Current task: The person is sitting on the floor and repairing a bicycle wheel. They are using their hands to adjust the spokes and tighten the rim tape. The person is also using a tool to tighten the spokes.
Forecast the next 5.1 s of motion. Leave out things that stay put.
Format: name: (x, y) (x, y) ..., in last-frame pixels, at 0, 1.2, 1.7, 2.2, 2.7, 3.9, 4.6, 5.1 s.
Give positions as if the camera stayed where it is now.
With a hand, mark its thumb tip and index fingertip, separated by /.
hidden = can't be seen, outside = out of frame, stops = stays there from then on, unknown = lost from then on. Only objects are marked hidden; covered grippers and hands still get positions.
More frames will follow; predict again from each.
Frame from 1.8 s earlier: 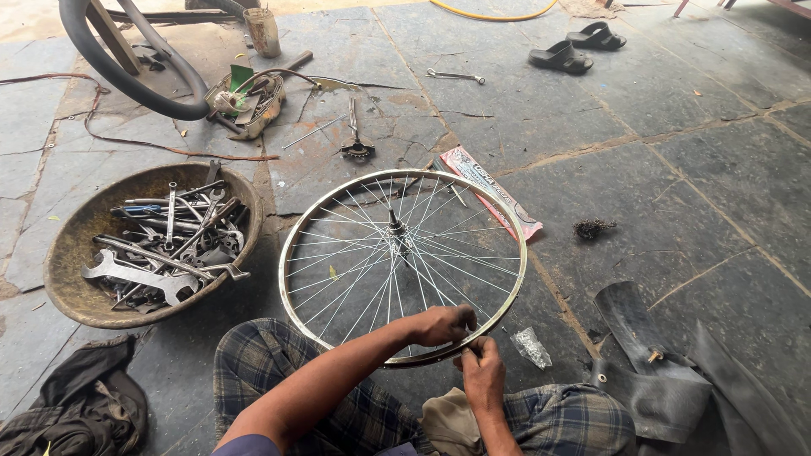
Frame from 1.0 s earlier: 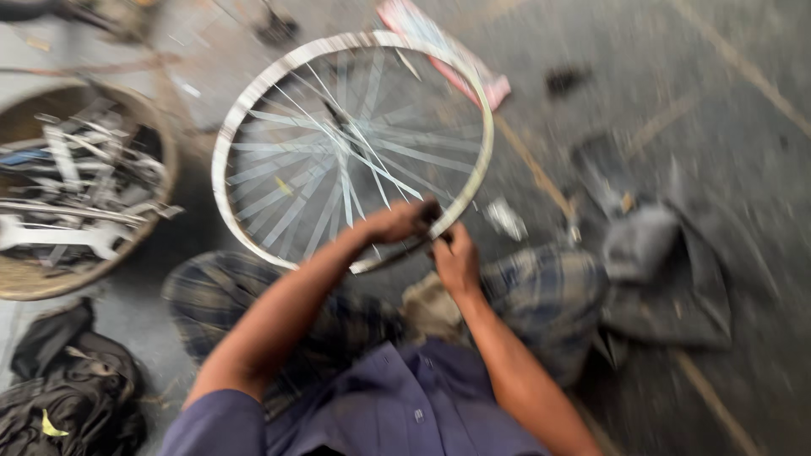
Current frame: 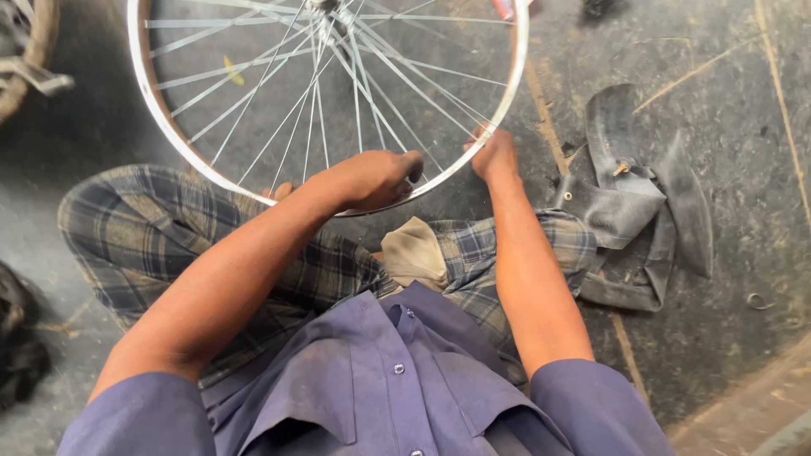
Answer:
spoked bicycle wheel: (332, 28) (340, 105) (333, 96) (333, 84) (332, 80) (326, 32) (335, 31) (337, 35)
left hand: (405, 185)/(410, 173) (414, 108)/(404, 108) (415, 105)/(409, 109) (415, 103)/(407, 110) (420, 121)/(415, 118) (451, 160)/(448, 153) (454, 158)/(453, 153) (458, 162)/(456, 156)
right hand: (467, 145)/(475, 140) (469, 157)/(476, 150) (459, 160)/(468, 153) (459, 158)/(465, 151) (471, 158)/(479, 153) (460, 167)/(461, 166) (466, 167)/(465, 167) (468, 170)/(467, 170)

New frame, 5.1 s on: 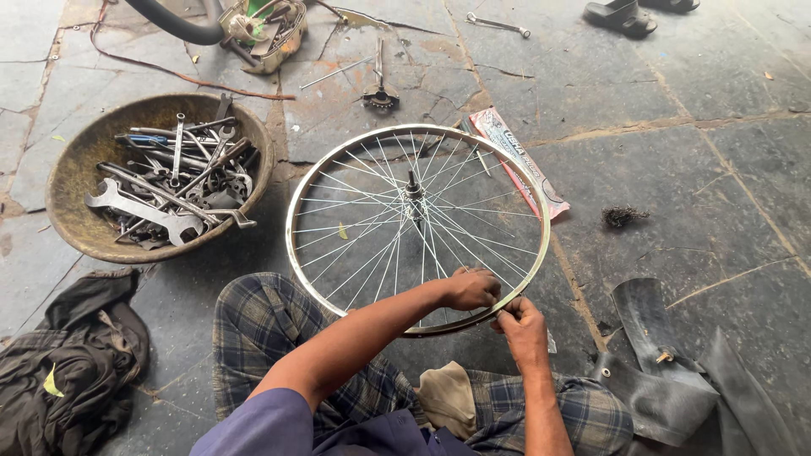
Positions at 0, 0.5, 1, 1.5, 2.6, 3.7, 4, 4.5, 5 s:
left hand: (493, 305)/(493, 302) (495, 304)/(495, 300) (495, 307)/(495, 303) (494, 303)/(490, 301) (428, 318)/(425, 314) (431, 225)/(438, 241) (425, 226)/(439, 233) (434, 219)/(440, 220) (451, 231)/(444, 230)
right hand: (500, 310)/(499, 311) (501, 312)/(502, 309) (502, 314)/(500, 314) (501, 312)/(501, 312) (520, 290)/(519, 296) (489, 297)/(493, 303) stops

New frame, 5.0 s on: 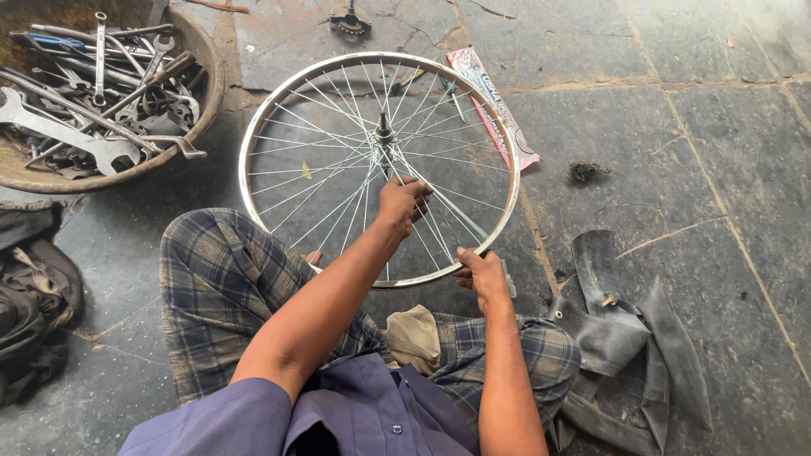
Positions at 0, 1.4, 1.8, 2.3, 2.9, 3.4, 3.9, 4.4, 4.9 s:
spoked bicycle wheel: (384, 156) (391, 164) (384, 161) (380, 163) (370, 166) (364, 178) (365, 181) stops
left hand: (424, 181)/(417, 180) (422, 239)/(407, 236) (412, 243)/(399, 249) (415, 242)/(405, 249) (409, 246)/(398, 253) (414, 247)/(401, 255) (419, 230)/(408, 234) (417, 224)/(409, 232) (418, 223)/(410, 232)
right hand: (462, 250)/(462, 255) (484, 240)/(473, 250) (521, 265)/(528, 275) (482, 274)/(495, 281) (495, 254)/(502, 248) (512, 236)/(508, 238) (436, 279)/(437, 275) (429, 271)/(434, 267) (430, 269)/(433, 267)

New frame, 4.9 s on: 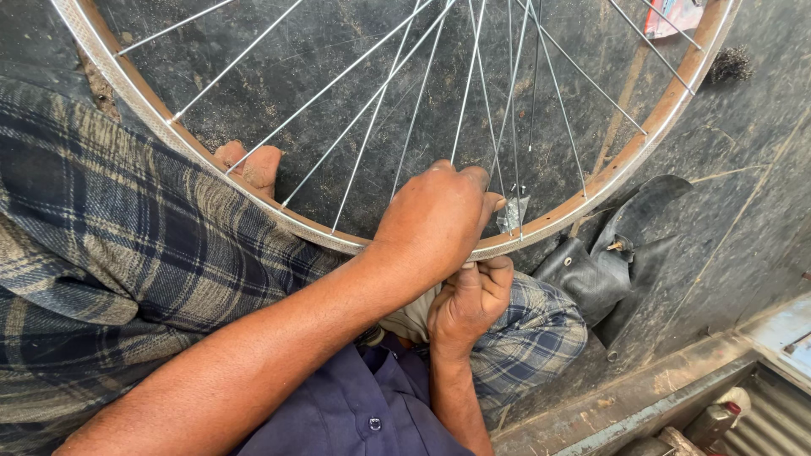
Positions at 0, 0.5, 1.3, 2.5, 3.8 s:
spoked bicycle wheel: (412, 57) (416, 55) (414, 52) (428, 66) (444, 61)
left hand: (499, 201)/(470, 202) (503, 200)/(473, 200) (506, 197)/(475, 200) (460, 280)/(469, 270) (505, 308)/(512, 280)
right hand: (471, 259)/(475, 257) (471, 258)/(476, 255) (471, 253)/(479, 251) (445, 260)/(448, 259) (443, 255)/(444, 248)

